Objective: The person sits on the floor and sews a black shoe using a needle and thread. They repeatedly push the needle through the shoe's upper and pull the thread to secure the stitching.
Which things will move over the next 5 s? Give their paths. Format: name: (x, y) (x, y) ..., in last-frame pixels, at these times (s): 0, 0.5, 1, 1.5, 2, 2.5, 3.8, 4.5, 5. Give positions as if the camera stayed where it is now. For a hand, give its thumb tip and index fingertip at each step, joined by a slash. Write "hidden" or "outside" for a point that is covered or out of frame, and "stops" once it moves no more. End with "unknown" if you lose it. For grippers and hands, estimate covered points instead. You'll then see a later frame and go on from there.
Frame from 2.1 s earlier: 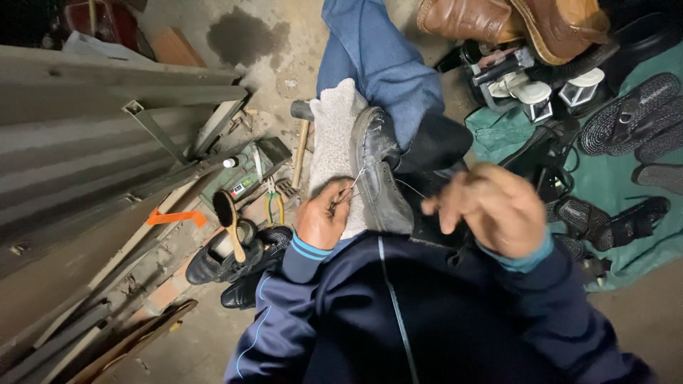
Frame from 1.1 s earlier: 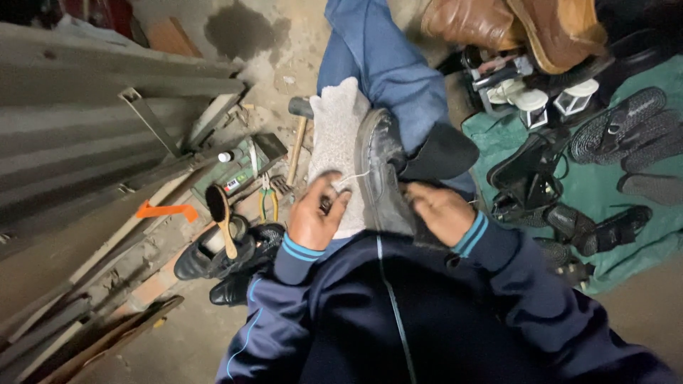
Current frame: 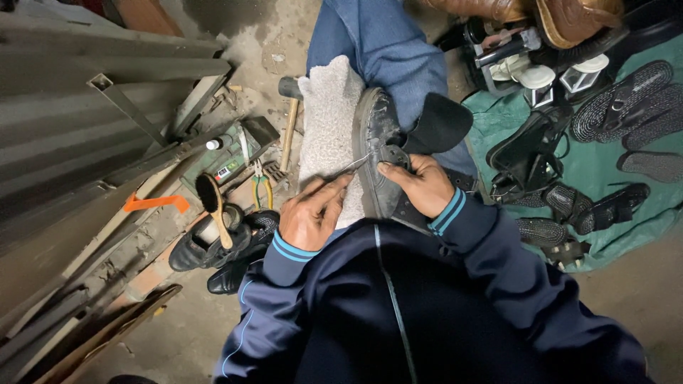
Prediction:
black leather shoe: (391, 160) (385, 163) (390, 165) (394, 178) (395, 180) (387, 172) (388, 169) (390, 171) (379, 167)
stitching awl needle: (352, 166) (351, 171) (352, 174) (347, 167) (348, 169) (354, 170) (272, 187) (297, 198) (306, 199)
white thread: (364, 157) (364, 157) (364, 157) (440, 195) (432, 206) (363, 165) (331, 171) (349, 167) (342, 174)
left hand: (341, 193)/(350, 179) (337, 197)/(352, 177) (348, 186)/(355, 173) (342, 172)/(343, 168) (345, 175)/(347, 167) (350, 174)/(349, 169) (304, 192)/(263, 204) (325, 190)/(316, 188) (323, 188)/(316, 206)
right hand: (378, 158)/(378, 170) (374, 173)/(373, 178) (372, 174)/(370, 175) (473, 196)/(476, 194) (446, 218)/(441, 214) (394, 179)/(388, 172) (391, 175)/(386, 160) (428, 182)/(416, 172) (395, 172)/(388, 164)

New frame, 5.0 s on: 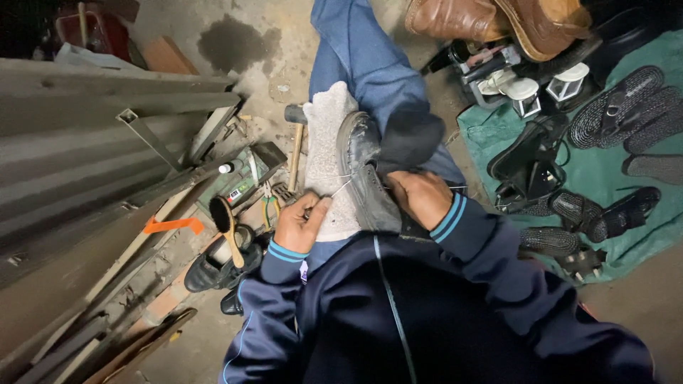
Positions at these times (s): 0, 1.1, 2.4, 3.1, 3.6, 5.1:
black leather shoe: (378, 179) (381, 176) (386, 179) (387, 181) (397, 201) (437, 252)
stitching awl needle: (309, 211) (328, 196) (326, 202) (344, 195) (349, 213) (212, 328)
white thread: (341, 186) (345, 181) (404, 189) (359, 184) (369, 189) (315, 267)
left hand: (325, 200)/(319, 217) (330, 197)/(327, 194) (341, 188)/(329, 158) (348, 194)/(348, 189) (358, 210)/(359, 200) (221, 301)/(222, 287)
right hand: (393, 183)/(387, 176) (392, 188)/(393, 190) (418, 179)/(411, 177) (406, 205)/(408, 213) (393, 209)/(389, 192) (429, 242)/(428, 244)

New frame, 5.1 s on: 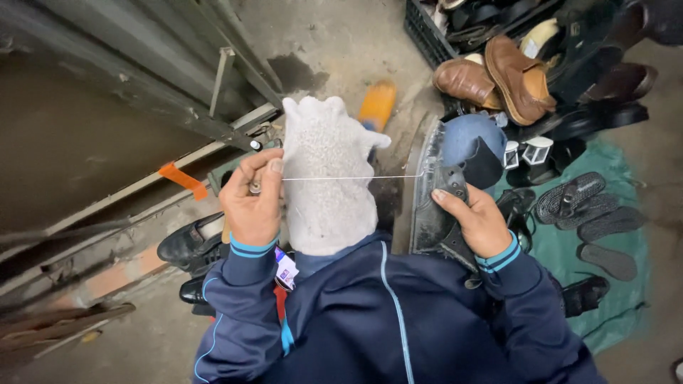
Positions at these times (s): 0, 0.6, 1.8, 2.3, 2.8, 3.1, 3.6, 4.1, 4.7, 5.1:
black leather shoe: (444, 196) (405, 161) (397, 157) (406, 176) (410, 172) (411, 153) (405, 151) (403, 147) (400, 149) (397, 152)
stitching awl needle: (255, 188) (283, 169) (346, 163) (350, 181) (364, 178) (369, 165) (378, 131) (379, 146) (379, 145) (372, 155)
white thread: (348, 178) (361, 142) (369, 152) (374, 161) (383, 161) (388, 149) (383, 146) stops
left hand: (274, 163)/(280, 153) (307, 157)/(307, 159) (362, 163)/(354, 134) (360, 172)/(367, 165) (376, 169)/(377, 172) (379, 152)/(379, 158) (370, 144)/(378, 130) (363, 157)/(375, 150) (362, 159)/(377, 150) (377, 167)/(385, 152)
right hand: (437, 192)/(435, 198) (399, 161)/(394, 165) (411, 146)/(409, 165) (424, 197)/(412, 175) (429, 190)/(418, 180) (412, 178)/(406, 178) (392, 174)/(389, 165) (395, 158)/(390, 162) (388, 161)/(387, 164) (387, 161)/(384, 162)

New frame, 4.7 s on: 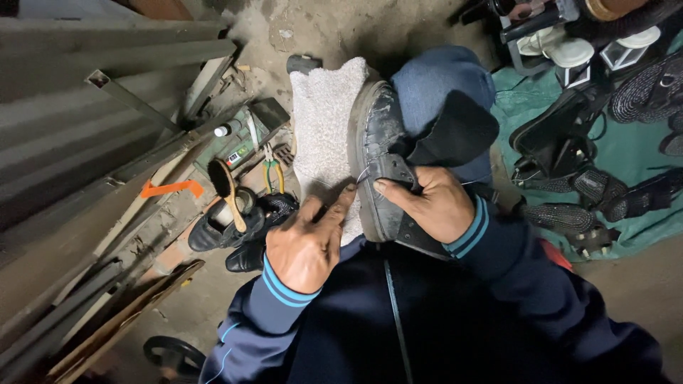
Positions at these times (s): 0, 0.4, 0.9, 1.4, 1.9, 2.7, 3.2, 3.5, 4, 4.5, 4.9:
black leather shoe: (391, 169) (387, 170) (399, 189) (400, 193) (398, 188) (392, 172) (401, 181) (397, 185) (397, 185) (389, 185) (392, 176)
stitching awl needle: (356, 182) (352, 189) (348, 178) (348, 180) (350, 182) (350, 175) (278, 184) (280, 211) (309, 198) (308, 220) (331, 250)
white thread: (363, 172) (363, 172) (460, 197) (411, 195) (408, 192) (361, 166) (334, 175) (429, 188) (444, 180) (349, 188) (356, 191)
left hand: (335, 214)/(355, 193) (362, 205)/(369, 179) (338, 191)/(347, 178) (347, 188)/(350, 184) (351, 185)/(349, 183) (355, 175)/(340, 181) (311, 188)/(261, 194) (318, 209)/(291, 208) (332, 181)/(335, 165) (329, 215)/(335, 214) (339, 228)/(331, 255)
right hand: (376, 186)/(378, 179) (376, 180)/(374, 172) (539, 190)/(554, 190) (423, 201)/(435, 208) (422, 193)/(410, 184) (399, 181)/(382, 168) (417, 189)/(392, 166) (466, 199)/(455, 189) (423, 344)/(451, 353) (367, 219)/(354, 173) (373, 213)/(363, 161)

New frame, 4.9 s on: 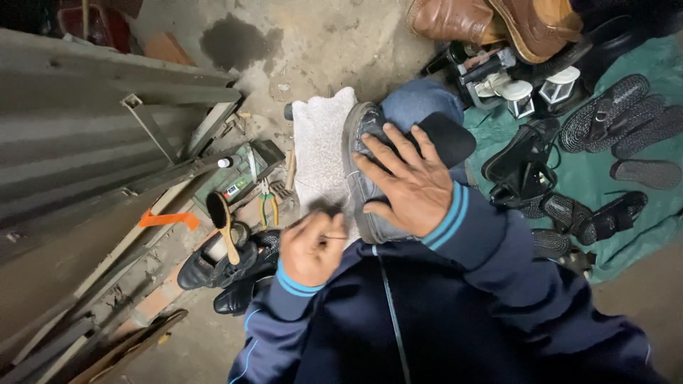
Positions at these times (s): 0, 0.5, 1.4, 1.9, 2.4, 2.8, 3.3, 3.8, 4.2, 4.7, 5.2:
stitching awl needle: (329, 238) (320, 215) (335, 207) (281, 237) (212, 212) (326, 207) (336, 211) (314, 208) (350, 188) stops
white thread: (350, 183) (353, 180) (347, 188) (336, 192) (436, 174) (351, 178) (358, 189) (350, 182) (354, 178) stops
left hand: (336, 217)/(329, 243) (334, 207)/(326, 198) (345, 209)/(328, 202) (301, 231)/(303, 242) (244, 206)/(184, 177) (339, 195)/(343, 183) (338, 203)/(349, 196) (322, 200)/(326, 190) (337, 214)/(349, 197) (332, 213)/(347, 195) (345, 209)/(355, 194)
right hand: (365, 209)/(354, 158) (425, 189)/(414, 169) (469, 190)/(475, 163) (405, 191)/(408, 189) (508, 172)/(505, 201) (415, 186)/(401, 179) (419, 214)/(433, 227) (404, 175)/(393, 183) (372, 186)/(369, 173) (373, 187)/(369, 180) (371, 186)/(367, 184)

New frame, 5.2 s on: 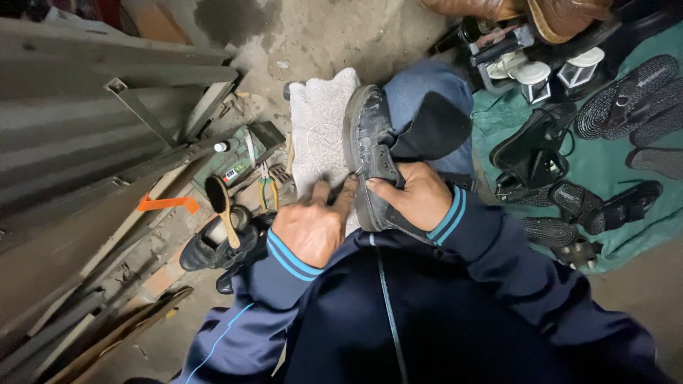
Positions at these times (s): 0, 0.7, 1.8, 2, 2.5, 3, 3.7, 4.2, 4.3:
stitching awl needle: (350, 181) (347, 176) (348, 176) (348, 176) (345, 175) (337, 175) (277, 192) (282, 211) (300, 214)
white thread: (354, 171) (354, 171) (414, 191) (358, 171) (356, 171) (351, 172) (340, 177) (347, 175) (346, 175)
left hand: (344, 203)/(355, 187) (345, 191)/(343, 189) (347, 184)/(348, 183) (346, 184)/(346, 182) (342, 181)/(345, 179) (338, 180)/(336, 180) (324, 209)/(283, 186) (306, 196)/(301, 192) (331, 204)/(326, 202)
right hand: (372, 178)/(368, 175) (384, 181)/(395, 173) (452, 195)/(443, 193) (407, 178)/(398, 168) (387, 176)/(367, 158) (404, 177)/(388, 169) (418, 188)/(408, 181) (414, 186)/(412, 168) (392, 193)/(395, 166)

